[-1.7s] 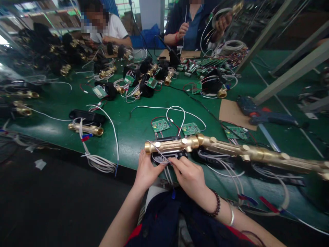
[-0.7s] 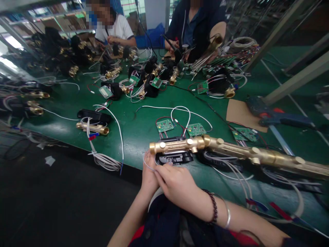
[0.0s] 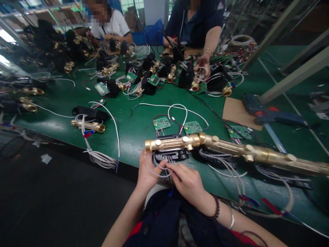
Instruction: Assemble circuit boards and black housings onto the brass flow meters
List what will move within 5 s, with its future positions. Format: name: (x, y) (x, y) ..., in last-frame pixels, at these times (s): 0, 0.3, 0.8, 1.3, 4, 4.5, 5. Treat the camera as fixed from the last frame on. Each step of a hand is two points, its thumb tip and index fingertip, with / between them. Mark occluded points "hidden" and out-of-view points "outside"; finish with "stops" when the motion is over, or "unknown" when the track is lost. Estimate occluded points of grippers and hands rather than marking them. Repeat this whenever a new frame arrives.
brass flow meter with black housing and cables: (171, 145) (171, 146) (171, 146) (171, 145) hidden hidden (162, 144)
small black plastic strip: hidden hidden (183, 175) (181, 168) hidden hidden hidden
left hand: (164, 159)/(158, 149) (168, 159)/(160, 144) (169, 160)/(162, 144) (170, 161)/(152, 147) unknown
right hand: (171, 169)/(165, 167) (169, 171)/(165, 172) (183, 184)/(170, 166) (180, 169)/(175, 166) outside outside outside

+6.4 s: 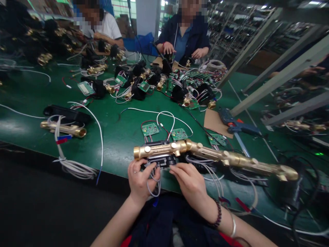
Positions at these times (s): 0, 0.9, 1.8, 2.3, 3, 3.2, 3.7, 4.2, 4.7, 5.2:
brass flow meter with black housing and cables: (160, 151) (149, 149) (159, 152) (152, 153) (152, 153) (153, 154) (157, 154) stops
black electric screwdriver: (290, 187) (292, 172) (257, 162) (206, 147) (193, 139) (176, 132) (178, 135) (182, 131) (186, 129) (196, 137)
left hand: (155, 166)/(154, 165) (155, 163)/(152, 161) (155, 166)/(155, 165) (155, 168)/(155, 165) (155, 167)/(155, 164) (148, 180)/(157, 175) (183, 168)/(185, 174) (169, 174)/(173, 172) (156, 165)/(154, 165) (152, 166)/(152, 163)
right hand: (173, 172)/(169, 169) (281, 176)/(295, 173) unknown

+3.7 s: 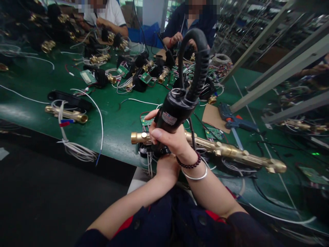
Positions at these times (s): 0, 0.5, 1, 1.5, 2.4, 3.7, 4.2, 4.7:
brass flow meter with black housing and cables: (153, 141) (153, 140) (152, 140) (153, 140) (150, 140) (129, 124) (123, 122) (115, 121)
black electric screwdriver: (171, 118) (175, 114) (178, 111) (186, 119) (165, 114) hidden (292, 180) (292, 177)
left hand: (178, 157)/(179, 162) (163, 160)/(168, 158) (151, 150)/(150, 151) (148, 152)/(148, 149) (147, 154)/(147, 150) (121, 128)/(119, 125) unknown
right hand: (148, 133)/(146, 122) (151, 129)/(149, 120) (155, 127)/(151, 117) (167, 130)/(162, 117) (155, 131)/(154, 119) unknown

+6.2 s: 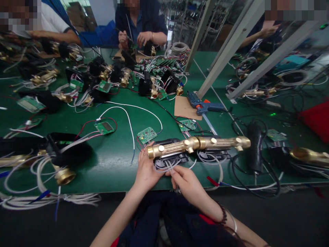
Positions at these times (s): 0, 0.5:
right hand: (169, 170)/(167, 179) (164, 165)/(166, 178)

